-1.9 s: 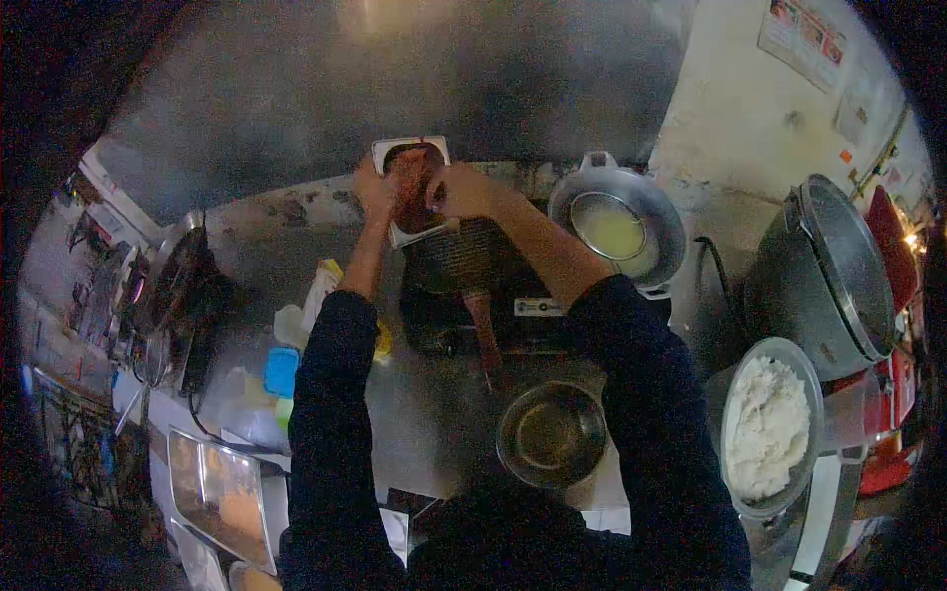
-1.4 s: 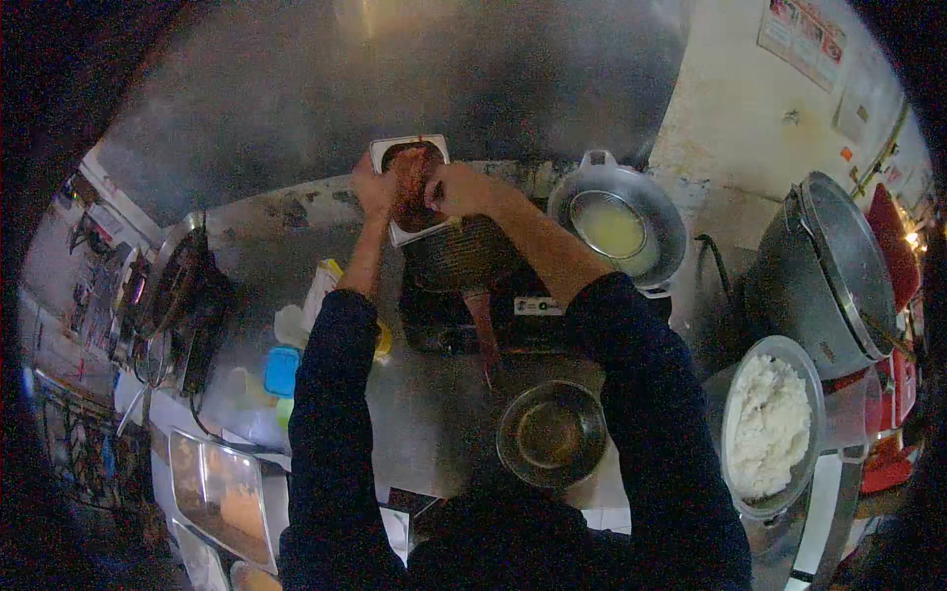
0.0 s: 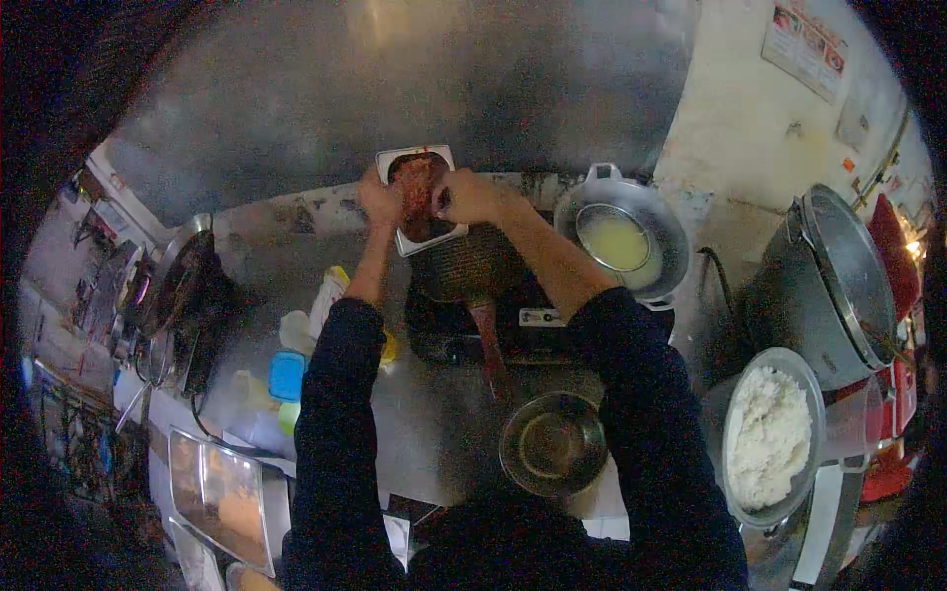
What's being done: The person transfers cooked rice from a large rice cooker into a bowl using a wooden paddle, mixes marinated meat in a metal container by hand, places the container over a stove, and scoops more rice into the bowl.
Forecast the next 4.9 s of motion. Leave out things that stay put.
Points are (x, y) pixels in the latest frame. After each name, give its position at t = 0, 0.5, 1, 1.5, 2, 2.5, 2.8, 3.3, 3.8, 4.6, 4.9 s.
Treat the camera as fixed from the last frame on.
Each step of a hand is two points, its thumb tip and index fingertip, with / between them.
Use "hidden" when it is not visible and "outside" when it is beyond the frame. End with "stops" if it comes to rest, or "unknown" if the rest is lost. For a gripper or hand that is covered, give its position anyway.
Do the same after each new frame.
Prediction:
square metal container of marinated meat: (420, 198) (407, 205) (395, 368) (398, 491) (366, 456) (398, 296) (420, 238) (443, 209) stops
black long-handled spoon: (442, 201) (440, 175) (428, 331) (411, 477) (391, 455) (415, 298) (441, 251) (457, 208) (458, 216) (445, 216) (446, 216)
left hand: (406, 171)/(390, 163) (357, 203)/(364, 198) (344, 378)/(334, 363) (381, 497)/(358, 482) (340, 457)/(324, 447) (353, 295)/(338, 268) (382, 230)/(378, 201) (406, 195)/(409, 171) (422, 182)/(415, 170) stops
right hand: (439, 211)/(438, 204) (441, 186)/(438, 182) (441, 337)/(437, 325) (424, 478)/(413, 468) (394, 466)/(405, 452) (413, 307)/(414, 298) (442, 266)/(439, 258) (452, 228)/(450, 221) (457, 227)/(455, 221) (443, 227)/(439, 219) (446, 229)/(442, 223)

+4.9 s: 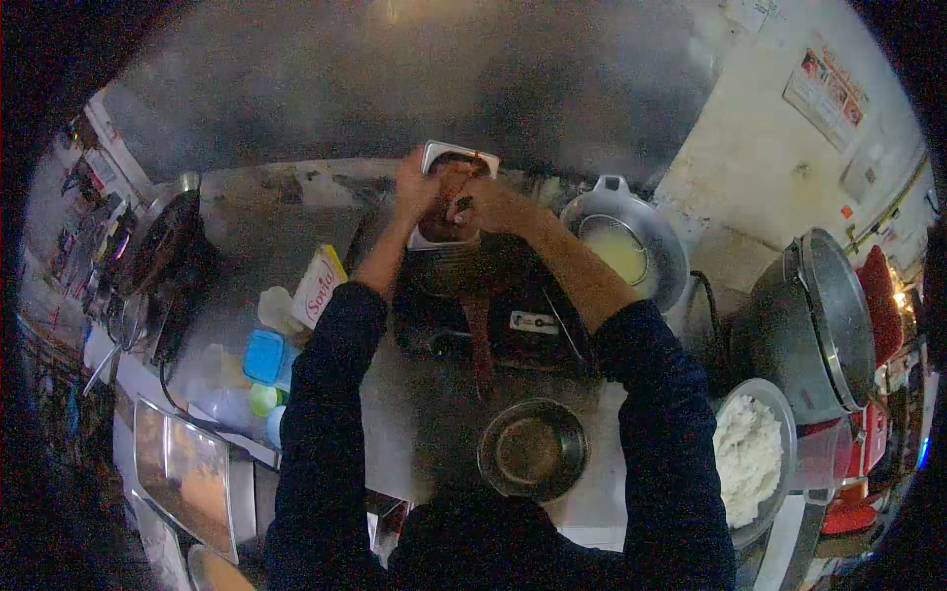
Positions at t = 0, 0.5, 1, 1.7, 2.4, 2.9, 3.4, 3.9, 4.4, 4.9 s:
square metal container of marinated meat: (453, 197) (450, 194) (453, 193) (400, 393) (399, 504) (410, 497) (404, 486) (407, 485) (407, 482) (383, 470)
black long-handled spoon: (460, 207) (475, 216) (473, 210) (471, 369) (386, 506) (422, 514) (438, 514) (447, 515) (451, 482) (428, 457)
left hand: (445, 167)/(435, 152) (429, 167)/(423, 150) (425, 163)/(418, 149) (355, 404)/(336, 381) (370, 513)/(348, 497) (382, 509)/(363, 492) (377, 501)/(360, 487) (378, 499)/(360, 486) (365, 497)/(363, 487) (350, 490)/(354, 474)
right hand: (459, 220)/(455, 214) (471, 229)/(468, 224) (468, 219)/(464, 214) (475, 394)/(457, 384) (399, 522)/(375, 526) (438, 535)/(407, 536) (448, 532)/(427, 532) (448, 533)/(436, 529) (433, 499)/(432, 495) (476, 449)/(487, 433)

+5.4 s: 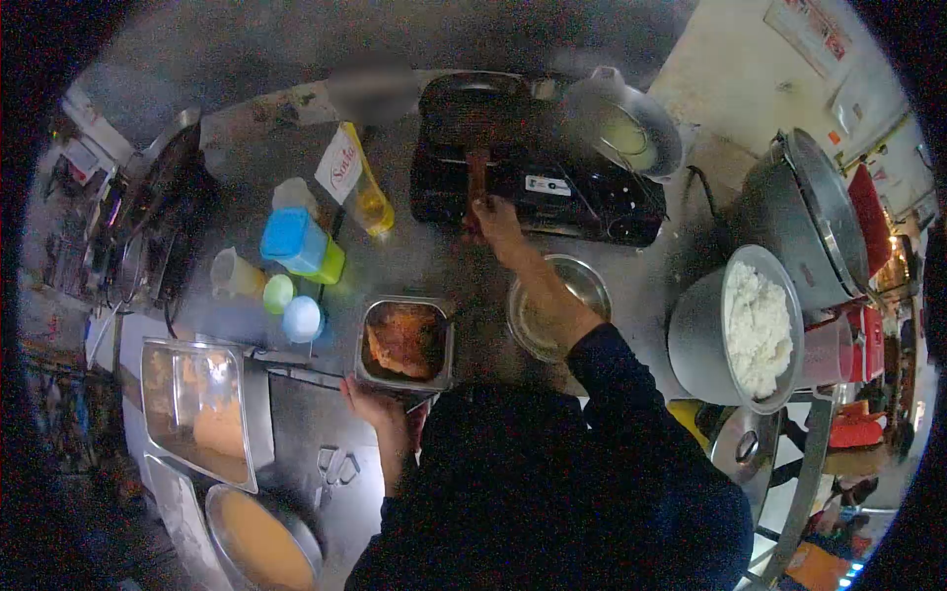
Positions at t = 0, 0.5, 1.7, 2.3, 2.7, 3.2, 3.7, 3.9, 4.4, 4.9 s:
left hand: (350, 379)/(345, 371) (373, 295)/(345, 280) (454, 192)/(448, 204) (452, 191)/(450, 203) (446, 201)/(439, 208) (379, 277)/(365, 258) (323, 389)/(317, 373) (335, 398)/(328, 384) (357, 414)/(355, 407) (354, 414)/(350, 407)
right hand: (473, 205)/(476, 206) (469, 212)/(459, 216) (463, 208)/(457, 214) (463, 211)/(464, 219) (582, 225)/(584, 225) (622, 238)/(624, 238) (619, 243)/(623, 243) (617, 247)/(622, 245) (617, 234)/(626, 232) (661, 194)/(663, 185)

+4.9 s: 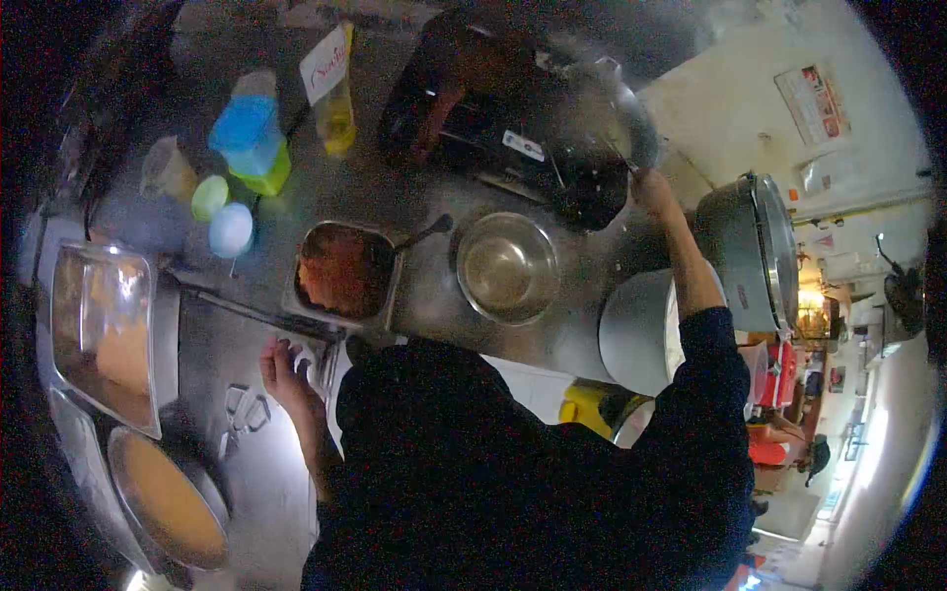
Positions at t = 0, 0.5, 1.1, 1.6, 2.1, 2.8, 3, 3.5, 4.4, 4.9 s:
square metal container of marinated meat: (346, 273) (346, 273) (348, 270) (340, 280) (440, 167) (649, 96) (620, 103) (618, 111) stops
black long-handled spoon: (414, 239) (414, 239) (414, 239) (414, 239) (557, 169) (679, 123) (659, 128) (655, 139) (692, 151) hidden
wire mesh strainer: (599, 106) (641, 132) (641, 137) (643, 135) (648, 132) (676, 203) (657, 215) (638, 204) stops
left hand: (281, 348)/(275, 339) (289, 324)/(284, 315) (346, 316)/(347, 324) (330, 331)/(328, 339) (379, 173)/(368, 176) (647, 89)/(637, 90) (618, 92)/(611, 93) (616, 94)/(602, 85) (510, 283)/(508, 281) (623, 347)/(619, 344)
right hand: (634, 185)/(637, 179) (666, 198)/(653, 190) (656, 214)/(646, 205) (663, 221)/(654, 212) (664, 221)/(652, 212) (627, 280)/(624, 278) (606, 291)/(614, 286) (602, 275)/(614, 270) (554, 392)/(554, 386) (578, 449)/(578, 441)

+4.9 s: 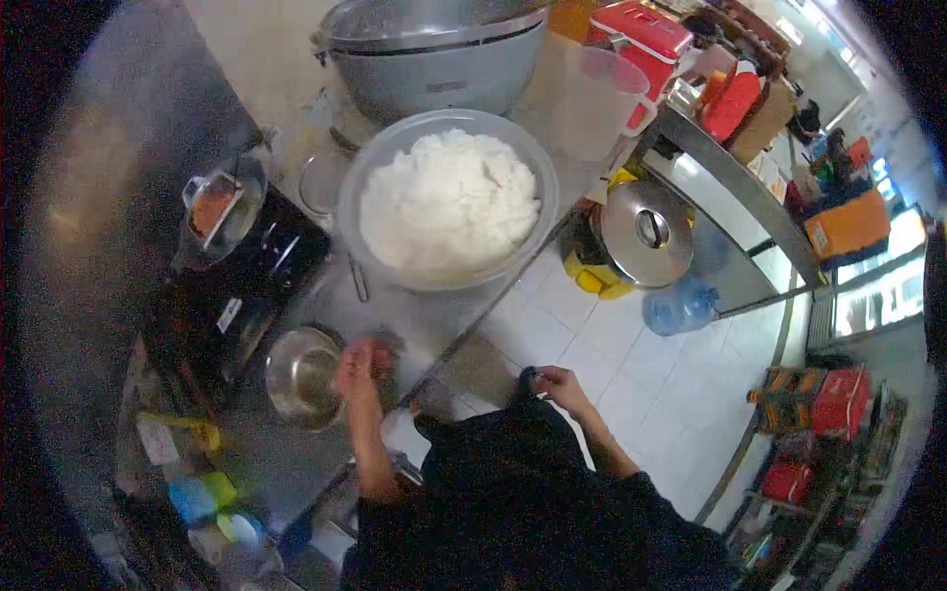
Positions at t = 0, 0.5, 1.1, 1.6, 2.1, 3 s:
wooden rice paddle: (518, 14) (518, 14) (488, 22) outside outside (443, 24)
left hand: (364, 347)/(368, 342) (374, 270)/(367, 268) (373, 284)/(360, 281) (372, 285)/(359, 290) (372, 284)/(358, 284) (372, 273)/(359, 275)
right hand: (541, 381)/(536, 372) (626, 233)/(620, 225) (507, 17)/(509, 11) outside outside (431, 37)/(422, 34)

